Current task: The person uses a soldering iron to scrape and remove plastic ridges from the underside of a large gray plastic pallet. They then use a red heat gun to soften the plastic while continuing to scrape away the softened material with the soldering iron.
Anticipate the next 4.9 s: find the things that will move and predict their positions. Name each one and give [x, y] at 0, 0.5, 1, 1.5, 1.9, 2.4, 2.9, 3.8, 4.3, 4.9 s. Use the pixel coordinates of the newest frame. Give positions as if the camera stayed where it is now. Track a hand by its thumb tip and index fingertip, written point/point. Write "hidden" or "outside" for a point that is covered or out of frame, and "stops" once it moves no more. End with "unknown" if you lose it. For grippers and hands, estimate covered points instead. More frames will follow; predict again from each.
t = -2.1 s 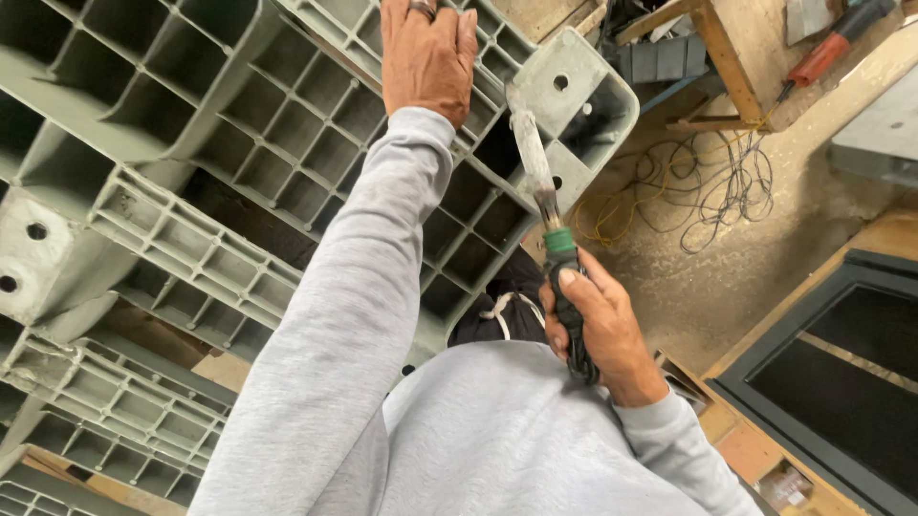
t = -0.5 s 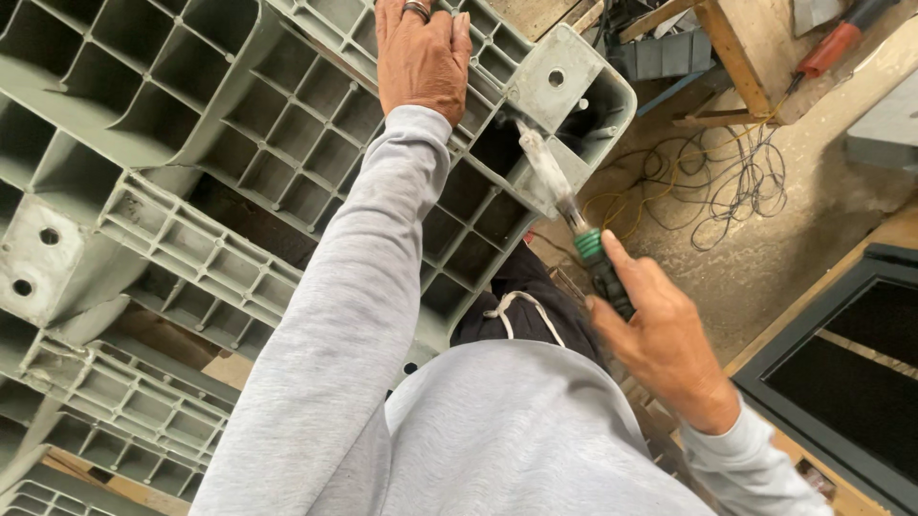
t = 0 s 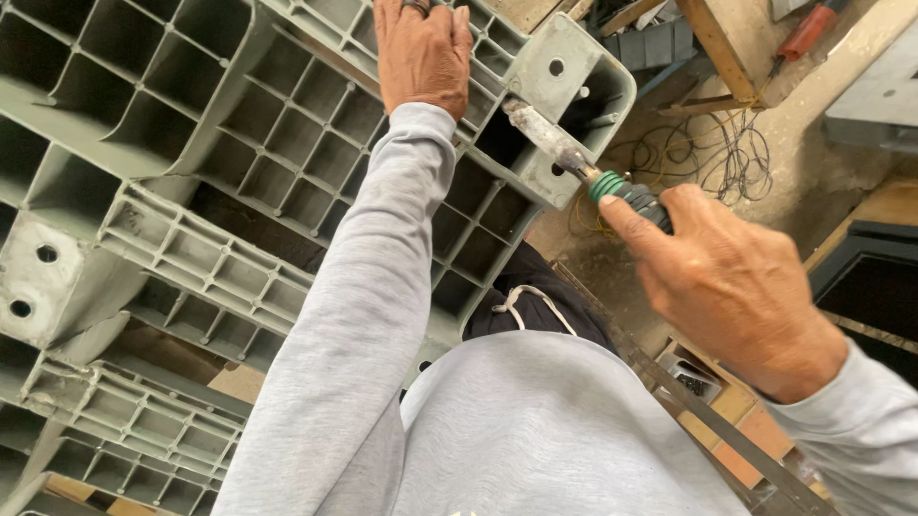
soldering iron with green and black handle: [600, 181] [594, 208] [568, 205] [569, 200] [568, 199] [571, 197] [589, 163] [575, 154] [578, 151] [583, 141]
right hand: [640, 243]/[611, 193] [612, 280]/[631, 203] [581, 288]/[582, 217] [579, 281]/[581, 208] [583, 279]/[585, 206] [593, 279]/[599, 197] [648, 234]/[612, 179] [642, 210]/[606, 161] [639, 206]/[612, 159] [639, 198]/[614, 148]

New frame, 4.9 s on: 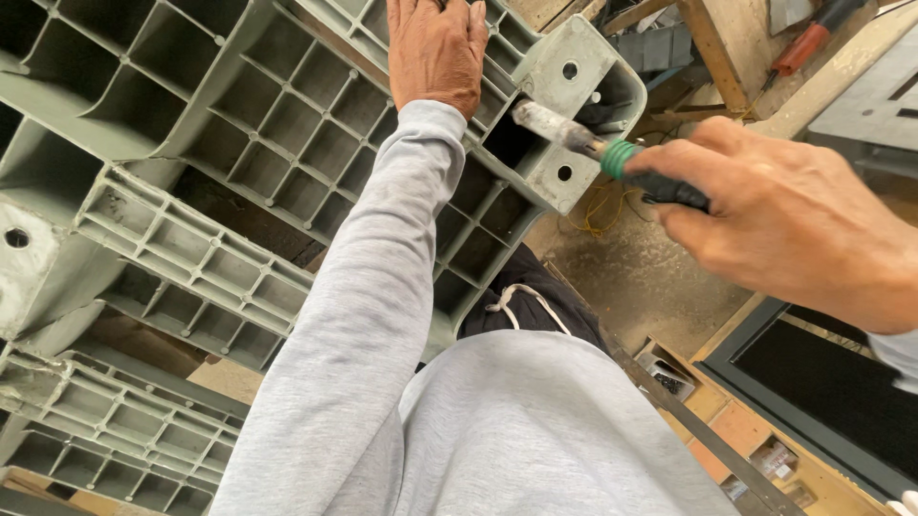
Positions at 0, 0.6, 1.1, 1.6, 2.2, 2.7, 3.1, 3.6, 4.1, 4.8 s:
soldering iron with green and black handle: [610, 155] [587, 171] [593, 161] [593, 163] [617, 142] [629, 144] [682, 124] [673, 262] [694, 197] [670, 152]
left hand: [481, 3]/[462, 23] [481, 1]/[460, 23] [480, 0]/[459, 21] outside/[459, 20] outside/[456, 21] outside/[456, 19] outside/[453, 8] outside [372, 62]/[334, 49] [698, 170]/[747, 159]
right hand: [664, 214]/[640, 163] [648, 218]/[623, 170] [652, 211]/[630, 163] [653, 216]/[632, 169] [691, 207]/[663, 148] [699, 204]/[676, 146] [747, 209]/[742, 133] [712, 331]/[678, 288] [759, 261]/[715, 194] [745, 203]/[689, 134]

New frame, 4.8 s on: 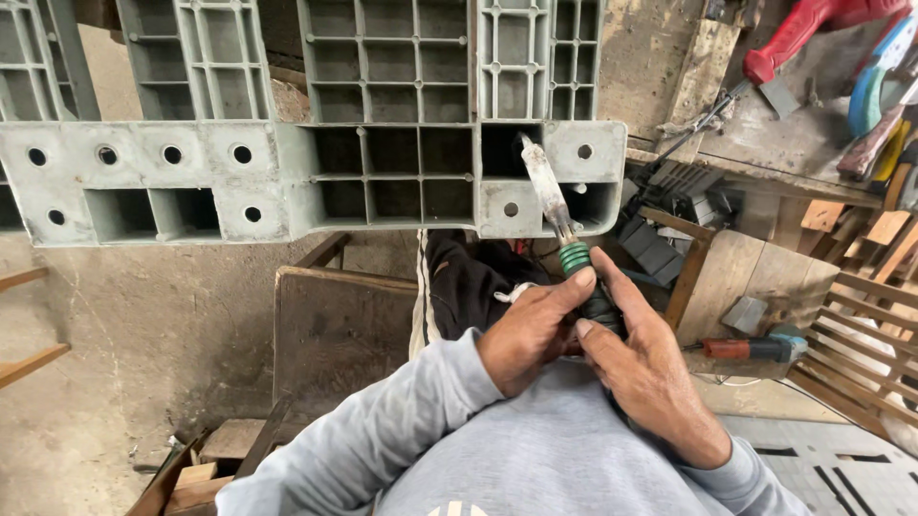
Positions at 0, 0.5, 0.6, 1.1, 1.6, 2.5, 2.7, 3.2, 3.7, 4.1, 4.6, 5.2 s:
soldering iron with green and black handle: [571, 249] [548, 209] [549, 207] [550, 198] [544, 201] [551, 207] [546, 208] [551, 197] [566, 187] [551, 186] [544, 192] [551, 199]
left hand: [575, 272]/[607, 302] [558, 219]/[590, 228] [559, 217]/[592, 226] [559, 209]/[597, 216] [554, 211]/[593, 222] [554, 225]/[597, 233] [551, 221]/[593, 229] [559, 204]/[606, 219] [575, 196]/[624, 216] [562, 196]/[608, 214] [553, 203]/[602, 219] [556, 213]/[602, 227]
right hand: [581, 327]/[591, 253] [575, 277]/[570, 208] [577, 273]/[570, 205] [580, 268]/[565, 192] [579, 271]/[565, 197] [574, 281]/[562, 204] [571, 280]/[561, 207] [585, 259]/[576, 197] [602, 247]/[593, 188] [591, 247]/[574, 188] [582, 258]/[566, 197] [590, 272]/[574, 206]

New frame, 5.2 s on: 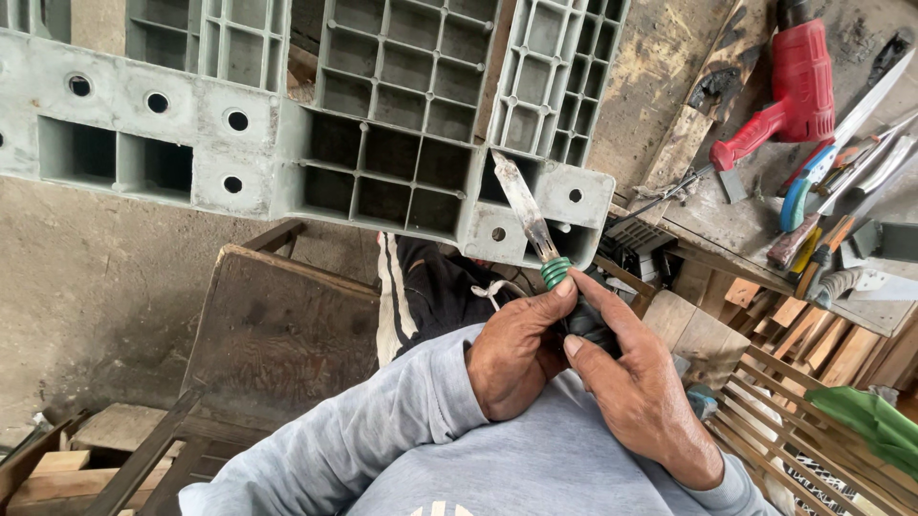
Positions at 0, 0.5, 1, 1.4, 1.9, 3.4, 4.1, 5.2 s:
left hand: [555, 279]/[593, 302] [549, 263]/[589, 283] [554, 278]/[595, 303] [556, 280]/[595, 302] [559, 279]/[595, 304] [574, 282]/[574, 298] [574, 281]/[593, 295] [558, 300]/[557, 325]
right hand: [575, 342]/[571, 276] [566, 321]/[561, 258] [574, 343]/[570, 272] [575, 344]/[569, 273] [582, 345]/[576, 273] [608, 294]/[580, 302] [596, 325]/[587, 261] [554, 349]/[567, 287]

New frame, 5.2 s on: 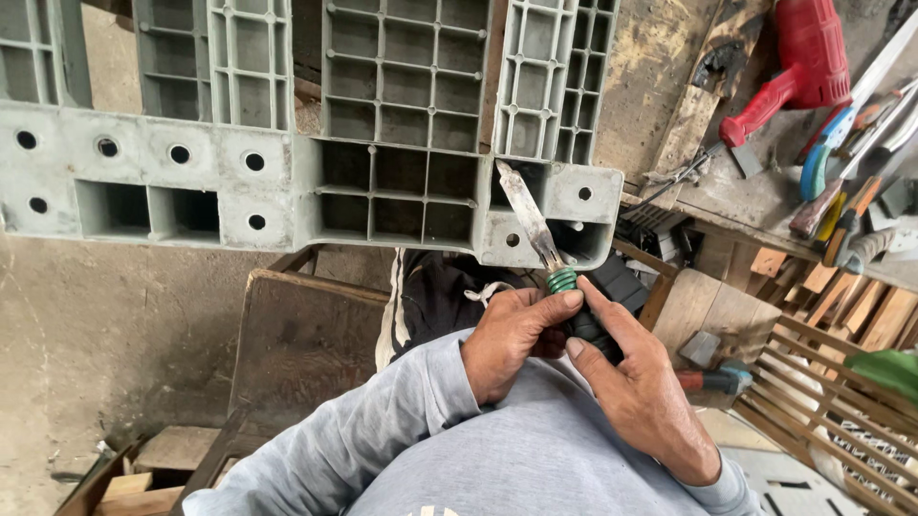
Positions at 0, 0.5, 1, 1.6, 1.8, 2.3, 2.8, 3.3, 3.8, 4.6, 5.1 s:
soldering iron with green and black handle: [558, 272] [560, 278] [559, 280] [559, 274] [557, 270] [532, 254] [557, 267] [529, 257] [557, 260] [540, 257] [556, 265]
left hand: [572, 293]/[575, 316] [570, 300]/[573, 328] [550, 296]/[567, 327] [549, 296]/[572, 324] [546, 290]/[571, 318] [525, 275]/[549, 303] [548, 285]/[572, 314] [521, 277]/[545, 304] [551, 279]/[574, 306] [535, 274]/[554, 305] [549, 282]/[571, 312]
right hand: [574, 343]/[580, 279] [571, 358]/[583, 297] [548, 371]/[571, 291] [549, 362]/[565, 282] [552, 355]/[566, 280] [543, 334]/[546, 271] [561, 347]/[567, 286] [541, 336]/[540, 272] [565, 336]/[566, 280] [555, 327]/[559, 273] [563, 336]/[573, 283]

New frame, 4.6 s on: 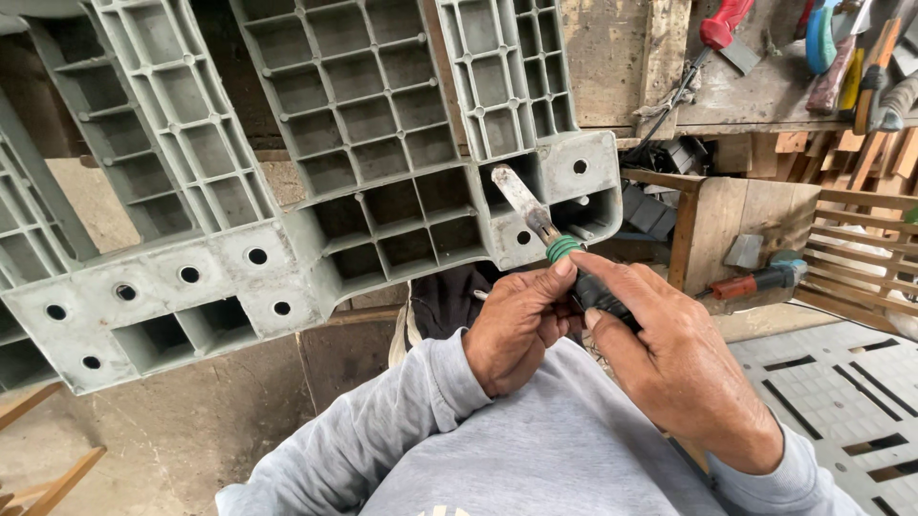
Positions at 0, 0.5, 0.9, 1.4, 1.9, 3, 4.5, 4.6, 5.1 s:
soldering iron with green and black handle: [558, 244] [578, 245] [585, 252] [591, 260] [662, 262] [613, 251] hidden hidden [789, 171]
left hand: [558, 260]/[589, 284] [576, 262]/[609, 284] [582, 270]/[617, 292] [590, 282]/[625, 305] [634, 302]/[640, 316] [612, 278]/[637, 283] [618, 262]/[631, 238] [624, 255]/[637, 234] [703, 144]/[699, 132]
right hand: [599, 319]/[584, 258] [610, 324]/[602, 263] [618, 341]/[607, 265] [623, 355]/[621, 275] [670, 342]/[655, 300] [647, 314]/[644, 252] [792, 272]/[828, 210] [827, 284]/[873, 217] [740, 190]/[734, 181]

